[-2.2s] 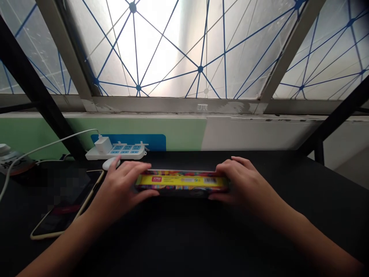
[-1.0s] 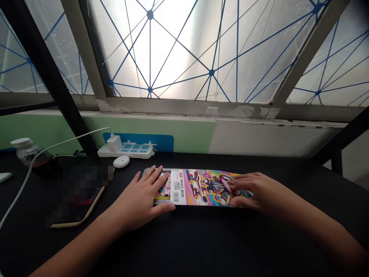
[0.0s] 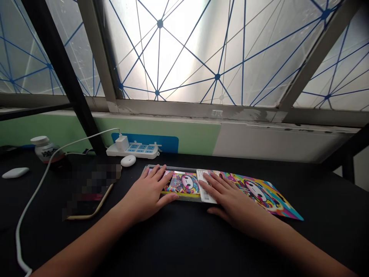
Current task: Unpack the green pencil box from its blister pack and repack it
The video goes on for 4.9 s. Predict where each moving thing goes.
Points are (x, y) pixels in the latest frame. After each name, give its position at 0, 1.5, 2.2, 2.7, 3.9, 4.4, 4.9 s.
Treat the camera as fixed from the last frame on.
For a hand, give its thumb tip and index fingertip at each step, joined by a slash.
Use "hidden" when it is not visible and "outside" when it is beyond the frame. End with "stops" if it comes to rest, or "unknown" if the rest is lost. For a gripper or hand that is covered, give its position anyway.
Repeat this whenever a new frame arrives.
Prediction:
green pencil box with cartoon lids: (184, 185) (190, 178) (187, 179) (188, 178) (199, 230) (201, 227) (196, 221)
clear plastic blister tray: (186, 185) (196, 179) (189, 181) stops
colorful printed backing card: (245, 194) (200, 219) (192, 198) stops
left hand: (176, 193)/(174, 171) (178, 180)/(180, 170) (175, 178)/(175, 168) (175, 174)/(172, 161) (152, 245)/(154, 197) (152, 242)/(151, 201) (154, 229)/(158, 216)
right hand: (212, 205)/(200, 181) (163, 239)/(155, 210) (194, 180)/(196, 177) (202, 186)/(203, 172) (244, 250)/(228, 216) (260, 239)/(238, 215) (235, 206)/(231, 206)

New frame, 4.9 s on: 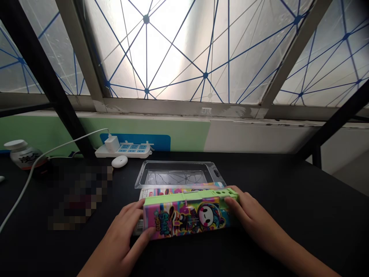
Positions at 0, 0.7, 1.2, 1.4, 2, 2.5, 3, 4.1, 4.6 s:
green pencil box with cartoon lids: (189, 214) (185, 218) (183, 213) (186, 211) (185, 211) (188, 209) (180, 171) (164, 171) (164, 174)
clear plastic blister tray: (179, 175) (179, 175) (179, 175) (179, 175) (179, 175) (179, 175) (179, 175) (166, 169) (166, 172)
colorful printed backing card: (183, 191) (183, 191) (183, 191) (183, 191) (183, 191) (183, 191) (183, 191) (196, 209) (204, 223)
left hand: (148, 226)/(153, 214) (147, 235)/(143, 193) (145, 229)/(148, 198) (133, 220)/(142, 198) (129, 223)/(142, 197) (145, 219)/(142, 190) (160, 172)/(155, 160) (170, 174)/(164, 161) (168, 175)/(165, 162)
right hand: (224, 196)/(220, 197) (186, 209)/(184, 198) (189, 206)/(189, 199) (206, 269)/(200, 246) (236, 221)/(225, 207) (231, 222)/(225, 192) (205, 177)/(203, 162) (200, 203)/(198, 191) (204, 194)/(214, 194)

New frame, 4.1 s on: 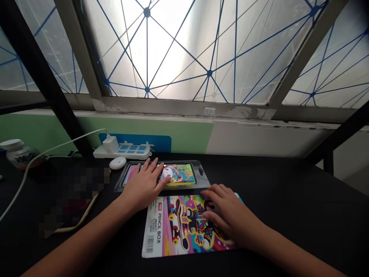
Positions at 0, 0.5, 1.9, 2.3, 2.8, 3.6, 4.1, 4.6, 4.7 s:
green pencil box with cartoon lids: (164, 175) (164, 178) (163, 189) (174, 197) (179, 194) (177, 195) stops
clear plastic blister tray: (165, 176) (164, 179) (166, 190) (175, 198) (182, 196) (176, 197) (176, 196) (180, 196) (180, 196)
colorful printed backing card: (197, 224) (207, 242) (255, 200) (235, 205) (243, 203) (221, 197) (248, 203) (257, 205) (256, 204)
left hand: (170, 179)/(165, 165) (168, 180)/(165, 166) (169, 186)/(168, 173) (183, 193)/(182, 180) (151, 157)/(157, 158) (171, 183)/(169, 173) (162, 186)/(165, 171) (169, 194)/(172, 178) (169, 194)/(172, 178)
right hand: (202, 212)/(200, 199) (206, 203)/(217, 203) (235, 181)/(238, 181) (219, 185)/(223, 188) (227, 184)/(228, 184) (204, 180)/(209, 182) (230, 188)/(238, 188) (239, 188)/(244, 194) (238, 188)/(242, 193)

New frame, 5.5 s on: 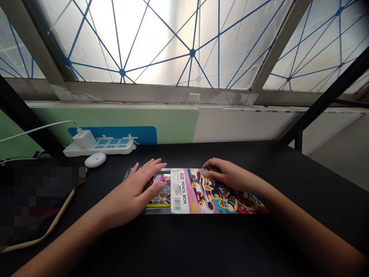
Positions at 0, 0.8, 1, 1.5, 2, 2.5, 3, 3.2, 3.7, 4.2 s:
green pencil box with cartoon lids: (163, 192) (163, 187) (163, 187) (160, 185) (165, 186) (157, 192) (167, 183) (171, 179) (179, 170) (176, 179)
clear plastic blister tray: (164, 193) (166, 189) (166, 188) (164, 186) (167, 188) (157, 193) (126, 193) (145, 185) (180, 171) (178, 180)
colorful printed backing card: (218, 192) (239, 190) (242, 192) (242, 186) (228, 190) (217, 194) (187, 193) (176, 197) (183, 179) (184, 194)
left hand: (162, 182)/(167, 166) (147, 180)/(153, 167) (148, 179)/(153, 167) (152, 181)/(153, 164) (156, 180)/(156, 164) (129, 150)/(144, 149) (116, 151)/(140, 152) (148, 167)/(150, 160) (153, 174)/(147, 175) (163, 193)/(156, 177)
right hand: (202, 172)/(203, 171) (222, 175)/(231, 179) (224, 176)/(235, 180) (228, 169)/(233, 175) (214, 171)/(218, 176) (205, 174)/(206, 176) (175, 183)/(178, 172) (154, 183)/(159, 170) (214, 175)/(224, 173) (221, 193)/(216, 185)

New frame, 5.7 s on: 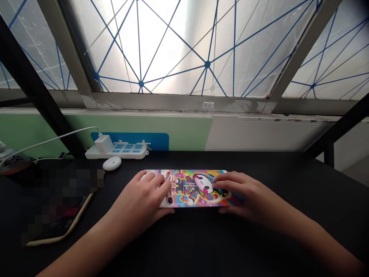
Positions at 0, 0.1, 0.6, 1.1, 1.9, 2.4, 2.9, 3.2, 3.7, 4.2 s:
green pencil box with cartoon lids: hidden hidden hidden hidden (169, 193) (171, 197) (165, 187) (165, 187) (168, 183) (179, 180)
clear plastic blister tray: hidden hidden hidden hidden (174, 187) (181, 191) (172, 179) (182, 179) (182, 175) (182, 180)
colorful printed backing card: (189, 189) (187, 187) (190, 188) (197, 190) (236, 189) (265, 198) (278, 243) (192, 227) (188, 208) (188, 208)
left hand: (168, 206)/(169, 188) (174, 210)/(173, 185) (179, 206)/(172, 170) (182, 206)/(174, 170) (184, 206)/(179, 174) (171, 192)/(174, 175) (162, 179)/(165, 167) (168, 180)/(171, 170) (163, 177)/(163, 164) (163, 179)/(160, 166)
right hand: (222, 206)/(211, 187) (218, 206)/(206, 185) (224, 216)/(211, 188) (194, 230)/(184, 188) (198, 199)/(181, 183) (235, 201)/(216, 189) (244, 242)/(211, 222) (145, 258)/(136, 230) (179, 191)/(177, 193) (200, 180)/(198, 166)

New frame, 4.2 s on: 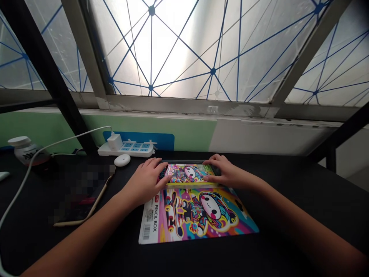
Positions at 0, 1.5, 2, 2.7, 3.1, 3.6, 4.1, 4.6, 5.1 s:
green pencil box with cartoon lids: (187, 174) (205, 240) (210, 248) (216, 234) (209, 230) (204, 235) (201, 253) (201, 244) (209, 235)
left hand: (170, 175)/(167, 164) (157, 253)/(163, 213) (153, 243)/(150, 194) (155, 232)/(155, 202) (158, 223)/(159, 208) (159, 240)/(152, 193) (158, 238)/(153, 192) (156, 243)/(152, 196) (143, 230)/(146, 192)
right hand: (204, 178)/(202, 166) (237, 248)/(226, 221) (235, 224)/(225, 206) (244, 243)/(229, 203) (233, 205)/(228, 195) (221, 206)/(222, 199) (194, 201)/(194, 198) outside/(226, 222) (240, 218)/(230, 191)

